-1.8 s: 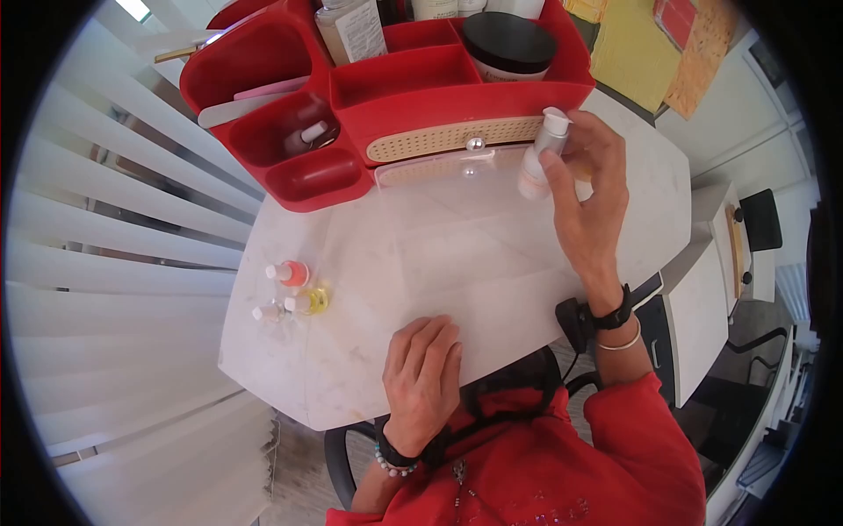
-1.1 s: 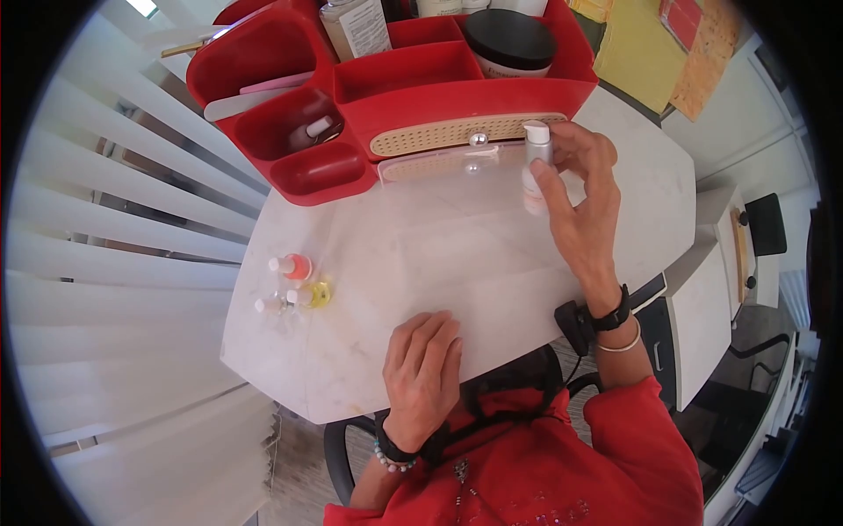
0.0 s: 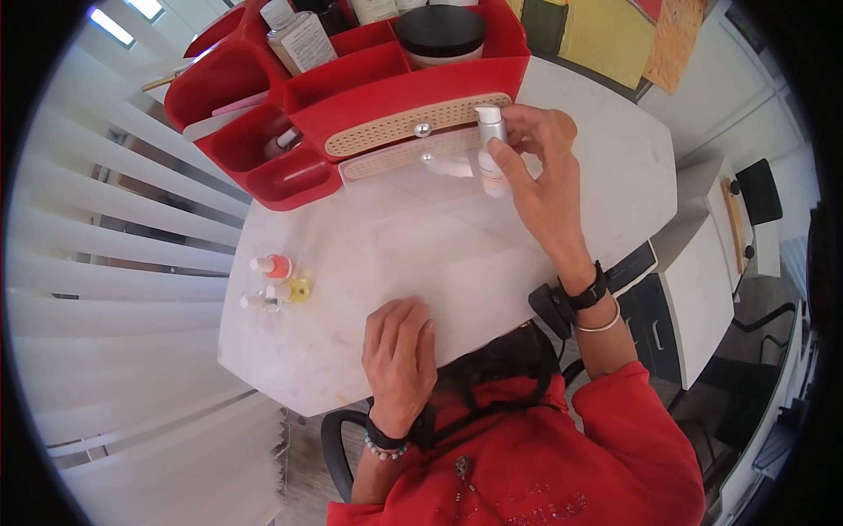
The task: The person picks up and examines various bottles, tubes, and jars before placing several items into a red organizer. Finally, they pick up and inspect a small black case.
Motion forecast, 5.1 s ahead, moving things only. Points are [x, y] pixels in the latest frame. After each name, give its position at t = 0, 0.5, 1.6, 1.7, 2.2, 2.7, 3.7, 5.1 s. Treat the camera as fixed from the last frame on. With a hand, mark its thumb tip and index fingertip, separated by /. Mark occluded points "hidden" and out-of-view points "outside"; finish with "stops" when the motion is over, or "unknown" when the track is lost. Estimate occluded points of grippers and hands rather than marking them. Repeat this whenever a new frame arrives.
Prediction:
small white pump bottle with silver collar: [494, 151] [496, 151] [480, 174] [480, 174] [476, 172] [469, 165] [585, 143] hidden
round jar with black lid: [441, 37] [441, 37] [441, 37] [441, 37] [441, 37] [441, 37] [441, 37] [424, 19]
right hand: [492, 144]/[506, 113] [496, 143]/[508, 113] [489, 171]/[497, 142] [489, 172]/[497, 142] [488, 179]/[496, 144] [479, 181]/[493, 148] [574, 150]/[585, 124] [424, 35]/outside

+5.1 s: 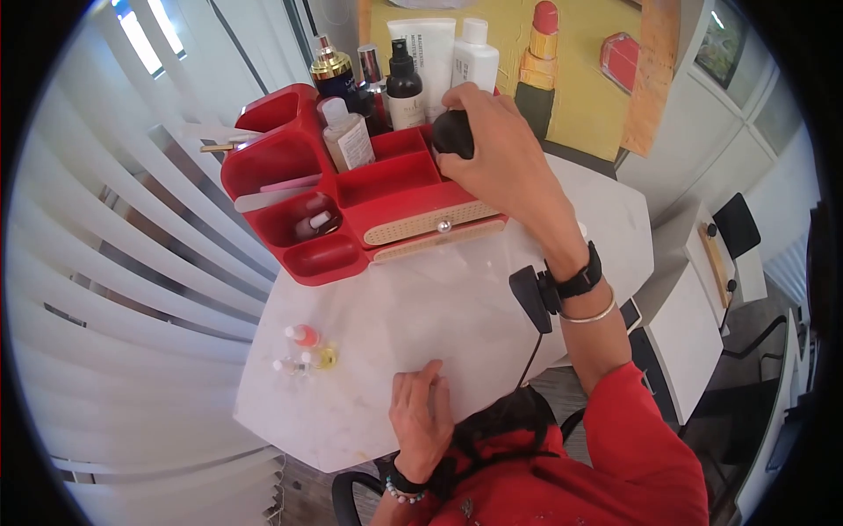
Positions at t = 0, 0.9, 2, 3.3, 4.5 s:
round jar with black lid: [456, 137] [477, 347] [595, 243] stops
clear bottle of pale yellow liquid: [345, 137] [345, 137] [345, 137] [383, 160] [337, 292]
left hand: [439, 383]/[438, 364] [513, 383]/[435, 325] [469, 386]/[455, 355] [450, 390]/[443, 365] [431, 386]/[411, 358]
right hand: [454, 149]/[453, 105] [503, 390]/[495, 289] [590, 253]/[598, 217] [414, 139]/[402, 108] [327, 293]/[331, 257]

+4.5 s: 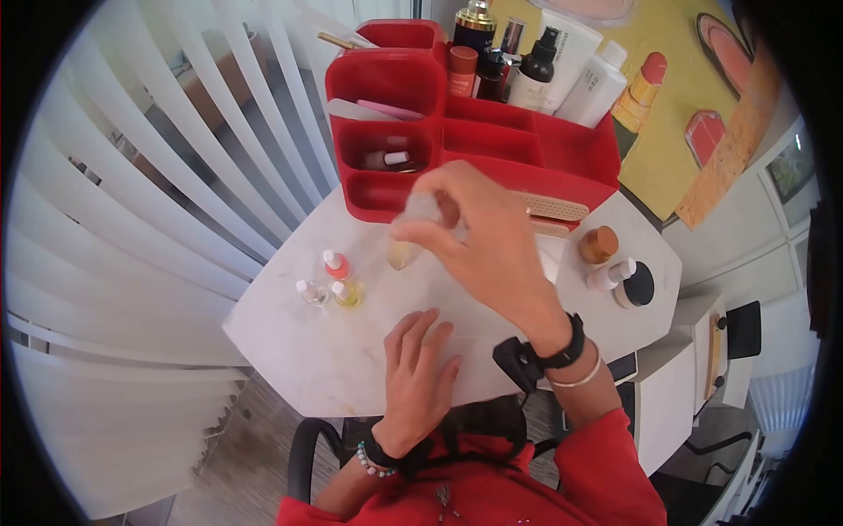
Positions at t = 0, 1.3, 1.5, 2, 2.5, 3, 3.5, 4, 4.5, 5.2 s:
clear bottle of pale yellow liquid: [411, 231] [398, 218] stops
large white bottle with white cap: [593, 88] [596, 82] [603, 83] [607, 176] [492, 312] [422, 255] [390, 246] stops
white squeeze tube: [569, 55] [569, 55] [569, 55] [569, 55] [569, 55] [569, 55] [569, 55] [569, 55] [562, 58] [555, 282]
left hand: [453, 362]/[449, 327] [450, 364]/[455, 342] [449, 363]/[453, 341] [452, 361]/[435, 325] [468, 374]/[431, 323] [428, 364]/[415, 329] [426, 366]/[429, 345] [430, 367]/[435, 348] [431, 367]/[434, 348] [507, 387]/[471, 318]
right hand: [407, 228]/[427, 193] [589, 92]/[622, 79] [599, 89]/[631, 82] [655, 191]/[669, 153] [525, 330]/[531, 256] [420, 286]/[442, 224] [385, 272]/[405, 217] [586, 78]/[622, 63] [564, 69]/[579, 65] [605, 276]/[591, 247]

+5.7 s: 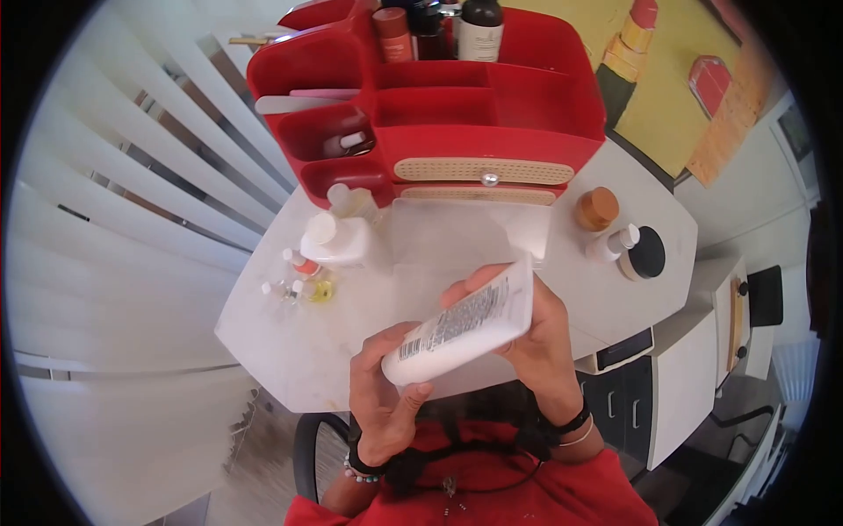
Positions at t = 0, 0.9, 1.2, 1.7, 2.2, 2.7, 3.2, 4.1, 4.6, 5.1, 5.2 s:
white squeeze tube: [461, 325] [337, 295] [329, 296] stops
dark spray bottle with white label: [481, 29] [481, 29] [481, 29] [481, 29] [482, 11] [478, 13] [502, 1] [632, 281] [661, 295] [658, 281] [658, 281]
left hand: [430, 379]/[391, 329] [362, 346]/[323, 310] [362, 350]/[324, 312] [358, 349]/[327, 312] [356, 347]/[329, 315] [358, 348]/[330, 317] [357, 348]/[334, 317] [351, 360]/[343, 347] [361, 359]/[357, 346] stops
right hand: [475, 340]/[467, 278] [341, 304]/[347, 276] [340, 315]/[342, 278] [505, 75]/[529, 40] [467, 25]/outside [467, 32]/[499, 4] [477, 21]/[519, 1] [618, 294]/[656, 256] [640, 302]/[677, 286] [656, 314]/[683, 294] [671, 328]/[691, 308]

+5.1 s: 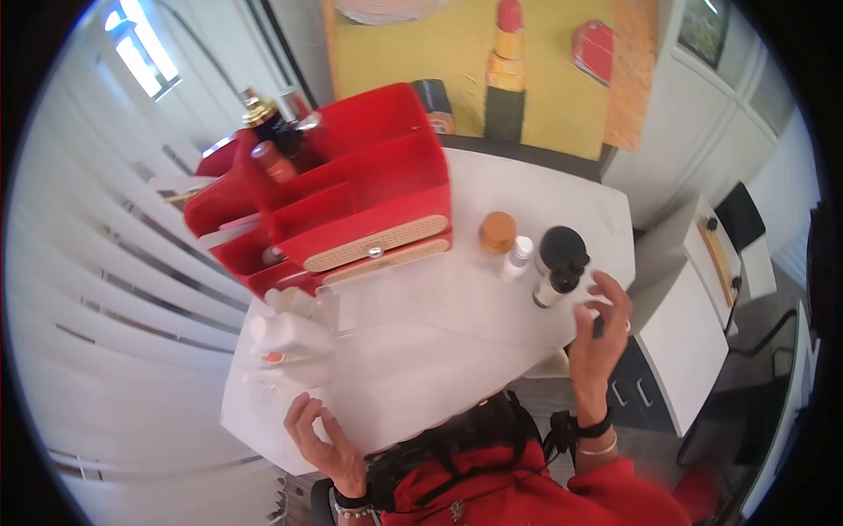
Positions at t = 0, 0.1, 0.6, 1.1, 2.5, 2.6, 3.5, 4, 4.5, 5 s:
small dark brown bottle with black cap: [290, 142] [290, 142] [290, 142] [284, 147] [393, 395] [411, 391] [468, 277] [462, 270] stops
left hand: [322, 415]/[316, 404] [322, 417]/[316, 405] [323, 412]/[318, 404] [320, 411]/[317, 403] [365, 435]/[364, 384] [396, 424]/[388, 383] [392, 403]/[389, 387] [390, 401]/[386, 387] stops
right hand: [579, 305]/[600, 275] [596, 312]/[609, 285] [387, 193]/[393, 153] [276, 162]/[278, 136] [426, 376]/[428, 352] [443, 379]/[444, 354] [491, 290]/[470, 268] [407, 237]/[385, 206] [260, 171]/[258, 142] [269, 148]/[257, 124]

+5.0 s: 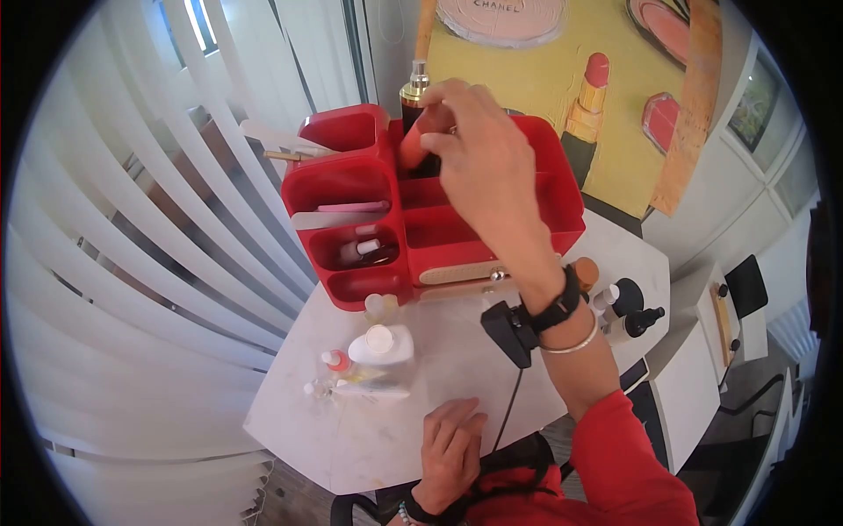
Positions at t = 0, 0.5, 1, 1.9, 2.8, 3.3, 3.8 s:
coral pink bottle with darker cap: [424, 135] [539, 339] [537, 393] [591, 337] [587, 321] hidden hidden
left hand: [474, 430]/[483, 417] [497, 426]/[475, 394] [526, 420]/[515, 393] [483, 423]/[492, 408] stops
right hand: [439, 139]/[435, 107] [579, 358]/[589, 305] [569, 395]/[573, 359] [600, 345]/[608, 329] [602, 326]/[606, 313] [576, 317]/[581, 297] [569, 345]/[573, 327]

